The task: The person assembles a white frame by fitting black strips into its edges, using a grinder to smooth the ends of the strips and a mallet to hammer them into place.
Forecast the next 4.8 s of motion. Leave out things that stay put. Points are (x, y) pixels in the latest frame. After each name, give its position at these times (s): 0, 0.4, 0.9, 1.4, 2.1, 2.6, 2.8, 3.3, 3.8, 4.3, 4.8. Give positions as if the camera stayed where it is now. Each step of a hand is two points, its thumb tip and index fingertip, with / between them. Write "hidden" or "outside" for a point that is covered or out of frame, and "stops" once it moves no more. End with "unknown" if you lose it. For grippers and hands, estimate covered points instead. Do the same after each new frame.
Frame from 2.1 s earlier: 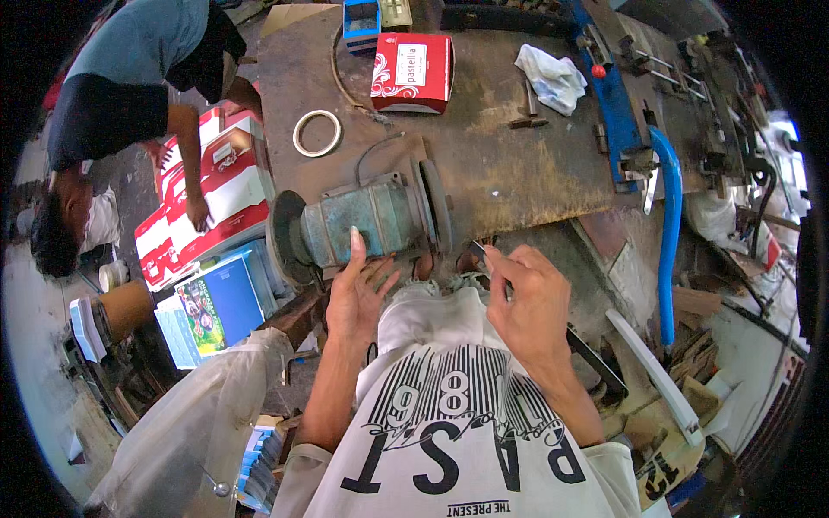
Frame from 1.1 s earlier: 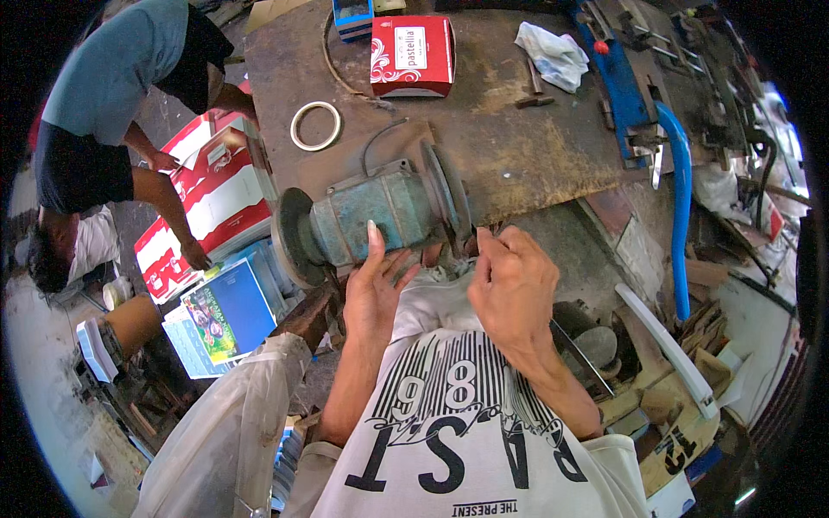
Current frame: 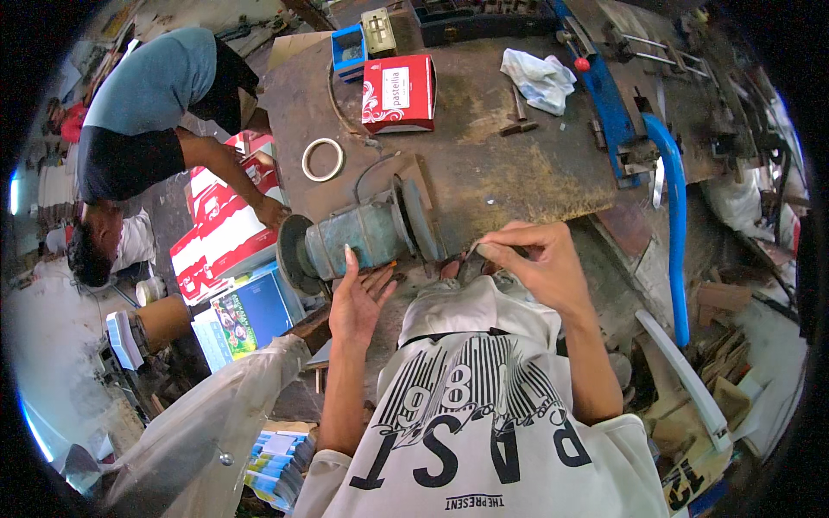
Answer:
long black metal strip: (521, 250) (487, 253) (491, 246) (566, 267) (528, 307) (555, 322) (537, 331) (519, 340) (509, 317) (511, 255) (529, 245)
left hand: (349, 254)/(371, 258) (346, 256)/(374, 260) (346, 258)/(368, 257) (486, 339)/(487, 310) (432, 310)/(416, 295) (371, 281)/(399, 270) (339, 264)/(387, 265) (345, 263)/(387, 266) (339, 263)/(379, 263) (336, 261)/(377, 263) (333, 264)/(364, 261)
right hand: (482, 252)/(477, 248) (466, 263)/(453, 247) (476, 257)/(464, 241) (643, 200)/(643, 180) (498, 301)/(486, 286) (477, 278)/(469, 253) (466, 280)/(462, 251) (454, 291)/(457, 260) (465, 308)/(454, 279) (469, 252)/(465, 243) (467, 262)/(451, 248)

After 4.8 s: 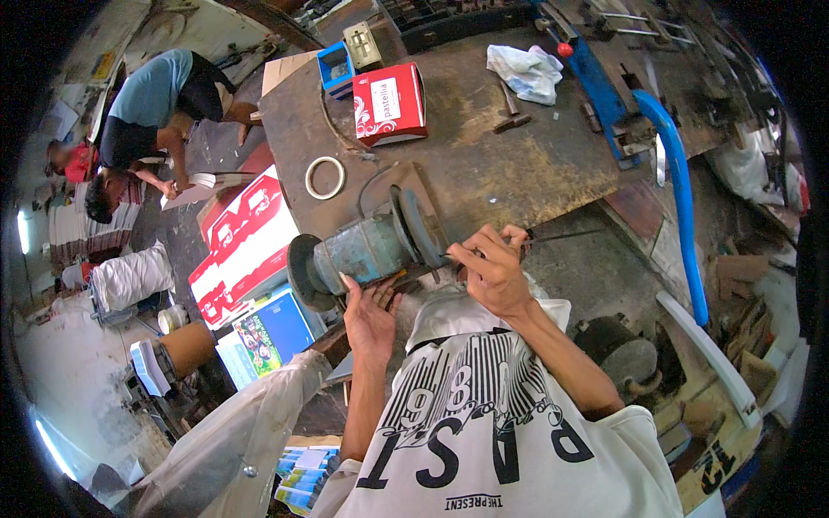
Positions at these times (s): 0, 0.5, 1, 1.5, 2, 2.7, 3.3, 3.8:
long black metal strip: (534, 240) (502, 255) (452, 280) (391, 271) (423, 270) (462, 243) (475, 252) (481, 326)
left hand: (343, 279)/(374, 273) (353, 277)/(389, 274) (474, 298)/(469, 294) (368, 301)/(376, 291) (427, 344)/(424, 337) (488, 314)/(478, 312) (497, 332)/(489, 329) (522, 378)/(514, 375)
right hand: (474, 264)/(456, 252) (478, 257)/(463, 245) (456, 298)/(454, 278) (466, 229)/(451, 231) (434, 179)/(436, 187) (439, 142)/(429, 130) (440, 137)/(439, 143) (403, 251)/(412, 252)

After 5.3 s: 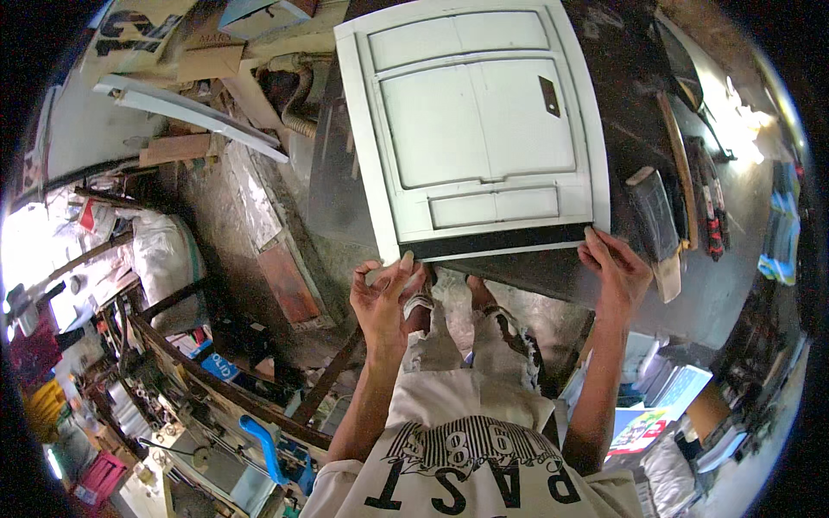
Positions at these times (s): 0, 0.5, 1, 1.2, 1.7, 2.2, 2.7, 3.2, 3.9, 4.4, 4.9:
long black metal strip: (496, 240) (521, 315) (383, 249) (396, 242) (495, 234) (515, 225) (512, 225) (508, 229) (310, 211) (134, 347) (231, 433)
small dark blade with a hole: (549, 96) (549, 96) (549, 96) (553, 97) (536, 99) (639, 168) (527, 245) (506, 242) (414, 174) hidden hidden
left hand: (396, 268)/(384, 260) (405, 354)/(407, 308) (375, 314)/(369, 303) (364, 303)/(362, 294) (412, 268)/(436, 253) (435, 244)/(457, 230) (435, 247)/(468, 226) (438, 248)/(471, 228) (275, 312)/(279, 295) (161, 387)/(167, 379) (237, 436)/(241, 435)
right hand: (594, 234)/(596, 231) (612, 266)/(614, 254) (563, 93)/(561, 75) (558, 91)/(559, 77) (541, 103)/(545, 97) (635, 182)/(639, 172) (539, 253)/(542, 248) (514, 244)/(516, 246) (387, 66)/(442, 17) (110, 314)/(113, 311) (125, 390)/(127, 384)

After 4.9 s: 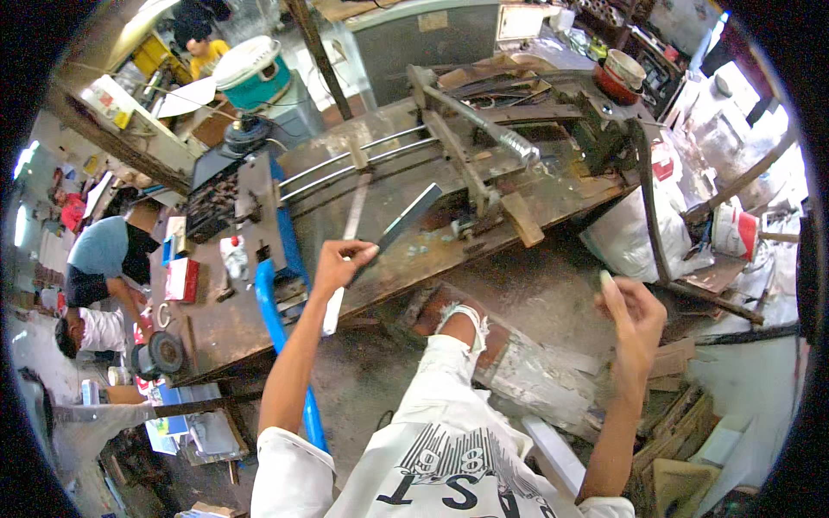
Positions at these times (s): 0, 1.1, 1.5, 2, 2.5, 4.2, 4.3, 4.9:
long black metal strip: (392, 234) (478, 207) (482, 215) (483, 221) (490, 208) (373, 300) (359, 324) outside
left hand: (378, 251)/(377, 247) (437, 213)/(424, 213) (444, 216)/(428, 214) (436, 219)/(424, 219) (445, 211)/(426, 212) (349, 444)/(354, 449) (347, 452)/(350, 454) outside
right hand: (613, 281)/(610, 288) (474, 104)/(501, 127) (469, 112)/(497, 129) (478, 160)/(515, 197) (492, 250)/(501, 267) (387, 236)/(388, 281) (365, 248)/(367, 292) outside

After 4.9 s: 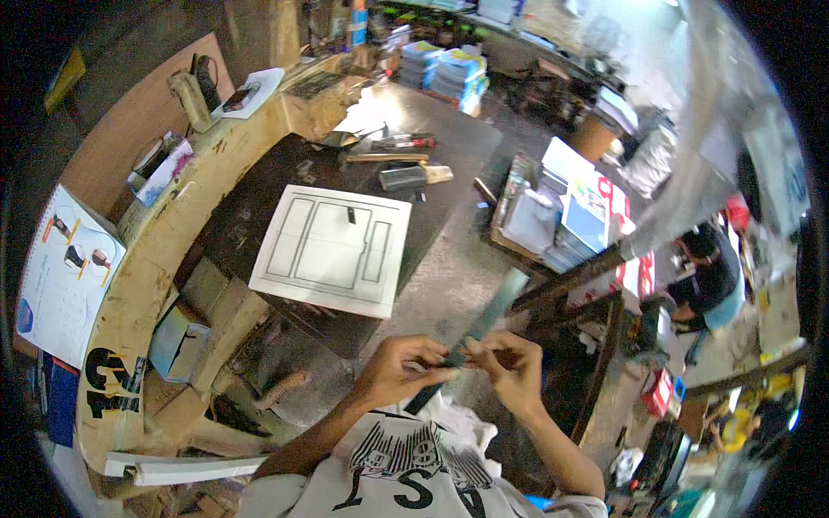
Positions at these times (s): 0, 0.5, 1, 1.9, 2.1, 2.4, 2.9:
long black metal strip: (466, 343) (373, 261) (386, 253) stops
white block mallet with black-wrapped grip: (416, 176) (407, 169) (419, 169) (430, 170) (425, 172) (401, 188) (400, 208)
left hand: (448, 380)/(446, 358) (361, 298)/(359, 290) (386, 286)/(384, 273) (388, 286)/(384, 267) (387, 282)/(383, 266) stops
right hand: (483, 350)/(480, 353) (406, 189)/(394, 169) (448, 194)/(422, 199) (440, 186)/(437, 163) (438, 190)/(434, 166) (423, 216)/(406, 185) (423, 235)/(404, 210)

